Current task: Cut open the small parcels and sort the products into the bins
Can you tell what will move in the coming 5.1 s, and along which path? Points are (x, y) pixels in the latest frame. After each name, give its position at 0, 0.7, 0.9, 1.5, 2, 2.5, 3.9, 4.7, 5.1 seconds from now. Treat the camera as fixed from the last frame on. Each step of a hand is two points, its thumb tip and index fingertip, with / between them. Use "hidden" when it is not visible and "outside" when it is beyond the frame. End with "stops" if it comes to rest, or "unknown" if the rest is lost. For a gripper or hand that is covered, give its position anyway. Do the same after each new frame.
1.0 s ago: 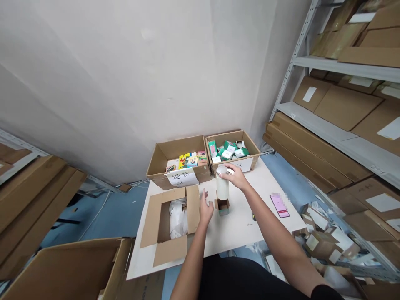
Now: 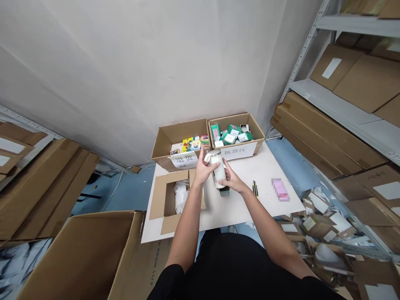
white bottle: (218, 171) (220, 171) (220, 171) (218, 172) (224, 173) (220, 177) (223, 186) stops
left hand: (219, 163)/(202, 145) (224, 165)/(201, 148) (221, 164)/(202, 148) (219, 164)/(204, 149) (218, 162)/(211, 151) (220, 171)/(216, 159) (222, 184)/(220, 181) stops
right hand: (217, 183)/(221, 158) (217, 183)/(228, 159) (218, 185)/(226, 160) (218, 186)/(228, 161) (221, 184)/(233, 162) (231, 187)/(229, 174) (228, 187)/(229, 187) (228, 190)/(230, 189) (226, 188)/(228, 185)

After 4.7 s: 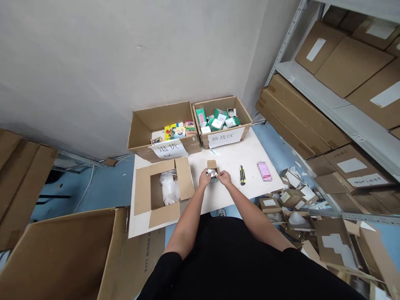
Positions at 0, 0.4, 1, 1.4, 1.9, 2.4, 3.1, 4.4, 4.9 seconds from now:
small green and white product box: (212, 172) (211, 173) (211, 174) (211, 173) (212, 175) (209, 127) (206, 116) stops
open cardboard parcel with plastic padding: (164, 190) (164, 190) (164, 190) (164, 190) (164, 190) (164, 190) (164, 190) (172, 189) (275, 200)
left hand: (212, 172)/(209, 168) (210, 173)/(208, 169) (210, 181)/(211, 174) (210, 178)/(212, 174) (211, 176)/(208, 171) (204, 132)/(200, 121) (191, 137)/(185, 126) (168, 215)/(170, 212) (256, 227)/(259, 227)
right hand: (216, 177)/(218, 176) (215, 176)/(216, 173) (217, 179)/(217, 174) (217, 177)/(214, 176) (215, 176)/(215, 172) (211, 129)/(213, 123) (200, 136)/(203, 125) (185, 207)/(182, 207) (279, 240)/(281, 236)

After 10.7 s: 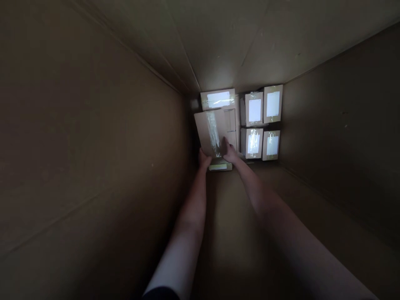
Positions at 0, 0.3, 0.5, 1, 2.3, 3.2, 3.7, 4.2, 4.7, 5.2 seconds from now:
taped brown cardboard parcel: (211, 133) (223, 130) (232, 156) hidden outside outside outside outside outside outside
right hand: (223, 157)/(226, 139) (233, 158)/(233, 138) (244, 164)/(242, 149) outside/(365, 246) outside outside outside outside outside outside

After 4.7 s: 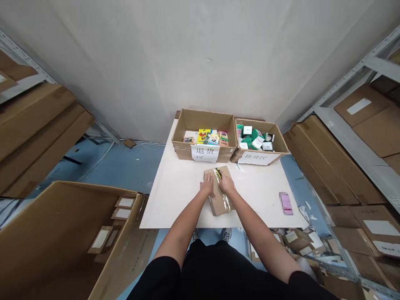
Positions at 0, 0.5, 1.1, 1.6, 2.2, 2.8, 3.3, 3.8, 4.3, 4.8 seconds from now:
yellow and black utility knife: (218, 177) (220, 179) (234, 212) (252, 206) (247, 182) (249, 199) (246, 200) (242, 205) (243, 172) (250, 186)
left hand: (220, 199)/(213, 175) (221, 197)/(214, 176) (215, 198)/(213, 174) (218, 198)/(212, 176) (221, 201)/(206, 191) (226, 202)/(222, 186) (226, 201)/(222, 187) (213, 186)/(211, 178) (212, 193)/(212, 190) (219, 193)/(213, 184)
right hand: (220, 178)/(221, 171) (221, 187)/(221, 177) (239, 221)/(234, 209) (253, 212)/(254, 204) (238, 187)/(245, 184) (246, 191)/(248, 196) (244, 197)/(246, 204) (237, 202)/(241, 206) (238, 176)/(242, 177) unknown

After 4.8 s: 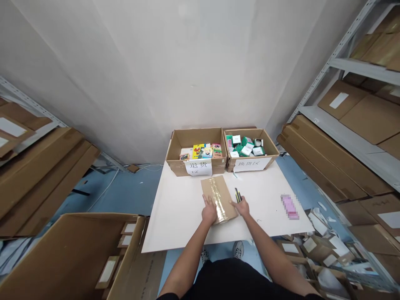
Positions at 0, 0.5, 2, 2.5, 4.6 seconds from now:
taped brown cardboard parcel: (219, 199) (226, 199) (231, 204) (218, 202) (206, 199)
yellow and black utility knife: (246, 194) (256, 209) (258, 212) (237, 197) (206, 185)
left hand: (216, 205)/(210, 197) (224, 214)/(230, 195) (241, 213)/(230, 201) (225, 217)/(212, 200) (211, 215)/(203, 193)

